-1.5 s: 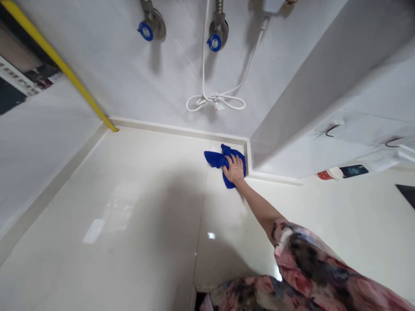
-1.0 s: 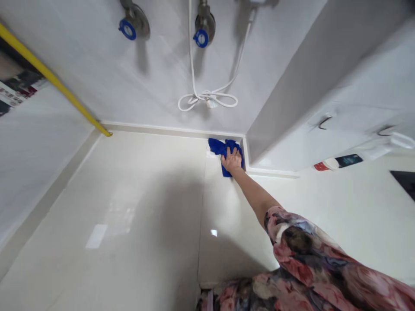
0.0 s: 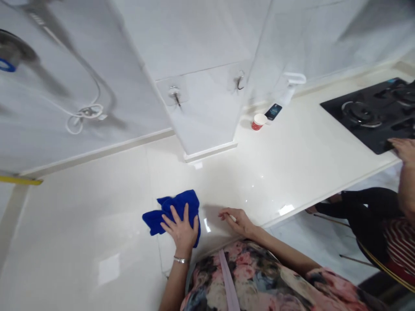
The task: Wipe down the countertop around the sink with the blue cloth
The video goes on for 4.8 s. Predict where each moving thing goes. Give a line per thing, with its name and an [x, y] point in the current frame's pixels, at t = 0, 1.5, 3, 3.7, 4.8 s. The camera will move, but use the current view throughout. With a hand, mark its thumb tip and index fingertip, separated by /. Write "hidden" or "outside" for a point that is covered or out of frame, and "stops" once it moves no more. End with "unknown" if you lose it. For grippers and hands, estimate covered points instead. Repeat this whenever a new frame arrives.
blue cloth: [174, 216] [165, 157] [186, 206] [165, 187] [163, 150]
left hand: [194, 216]/[186, 204] [180, 159]/[180, 152] [199, 214]/[202, 204] [180, 186]/[180, 177] [177, 146]/[175, 142]
right hand: [223, 215]/[217, 215] [231, 217]/[227, 215] [225, 212]/[223, 210] [226, 218]/[222, 214] [292, 138]/[291, 137]

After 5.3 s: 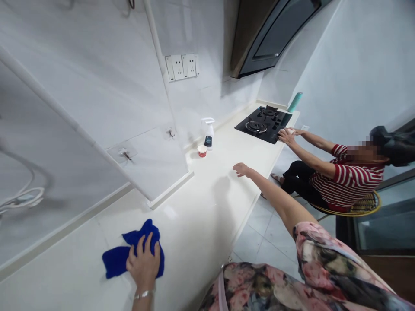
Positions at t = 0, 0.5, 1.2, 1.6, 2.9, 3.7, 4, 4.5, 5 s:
blue cloth: [135, 251] [150, 283] [144, 278] [126, 241] [130, 245] [122, 217] [124, 210] [131, 223] [164, 284]
left hand: [154, 242]/[150, 232] [168, 276]/[167, 260] [162, 268]/[161, 257] [146, 226]/[141, 222] [148, 231]/[143, 228] [138, 205]/[135, 201] [137, 198]/[136, 195] [145, 218]/[147, 210] [175, 286]/[181, 268]

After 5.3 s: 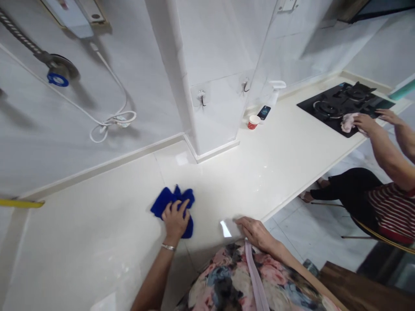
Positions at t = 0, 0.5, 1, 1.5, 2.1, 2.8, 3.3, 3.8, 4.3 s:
blue cloth: [174, 209] [155, 176] [176, 178] [204, 221] [187, 240] [184, 239] [208, 227] [250, 193] [246, 191]
left hand: [186, 208]/[187, 199] [168, 171]/[166, 165] [189, 177]/[188, 168] [218, 229]/[216, 216] [160, 211]/[159, 207] [133, 281]/[132, 272] [193, 263]/[190, 252] outside outside
right hand: [241, 226]/[233, 224] [239, 225]/[231, 223] [239, 225]/[230, 224] [235, 231]/[228, 234] [242, 235]/[234, 235] [191, 258]/[175, 244] [220, 238]/[209, 233] [253, 209]/[245, 194] [244, 204]/[241, 193]

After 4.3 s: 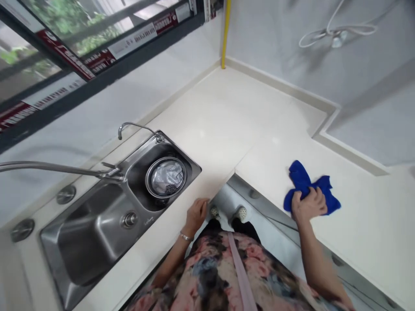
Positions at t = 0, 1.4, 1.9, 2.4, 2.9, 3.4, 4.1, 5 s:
blue cloth: [311, 192] [284, 174] [280, 180] [244, 163] [312, 210] [266, 162] [222, 177] [179, 127]
left hand: [206, 203]/[210, 200] [187, 200]/[191, 196] [187, 198]/[191, 195] [187, 197]/[190, 193] [188, 198]/[192, 194] [188, 199]/[192, 195] [188, 201]/[193, 198] [184, 201]/[189, 199]
right hand: [298, 191]/[308, 186] [277, 172]/[285, 170] [271, 176]/[279, 169] [234, 166]/[240, 157] [303, 207]/[315, 203] [256, 160]/[264, 154] [215, 185]/[215, 176] [171, 132]/[170, 121]

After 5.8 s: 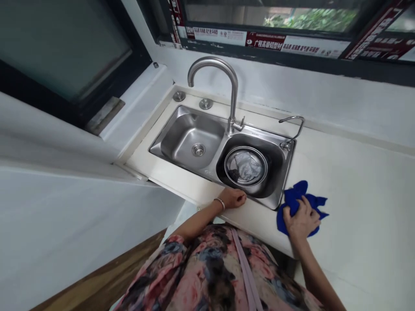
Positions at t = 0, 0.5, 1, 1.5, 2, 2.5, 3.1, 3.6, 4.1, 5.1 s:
blue cloth: [300, 209] [246, 204] [209, 174] [213, 179] [218, 183] [191, 169] [165, 157] [160, 163] [159, 146] [158, 160]
left hand: [244, 198]/[244, 199] [186, 214]/[192, 214] [165, 222]/[169, 224] [167, 187]/[175, 183] [166, 170]/[171, 165] [166, 173]/[171, 171] [169, 177]/[174, 176] [177, 180]/[181, 179] stops
right hand: [289, 206]/[297, 199] [241, 197]/[242, 190] [203, 170]/[204, 166] unknown

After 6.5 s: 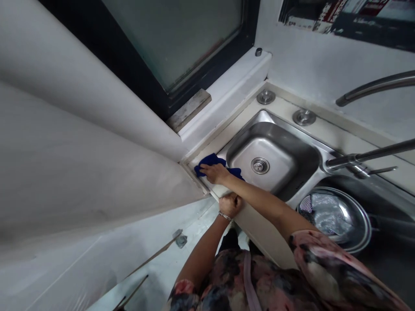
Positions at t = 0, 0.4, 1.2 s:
blue cloth: [215, 167] [227, 159] outside
right hand: [209, 175]/[200, 172] [227, 158]/[222, 150] outside

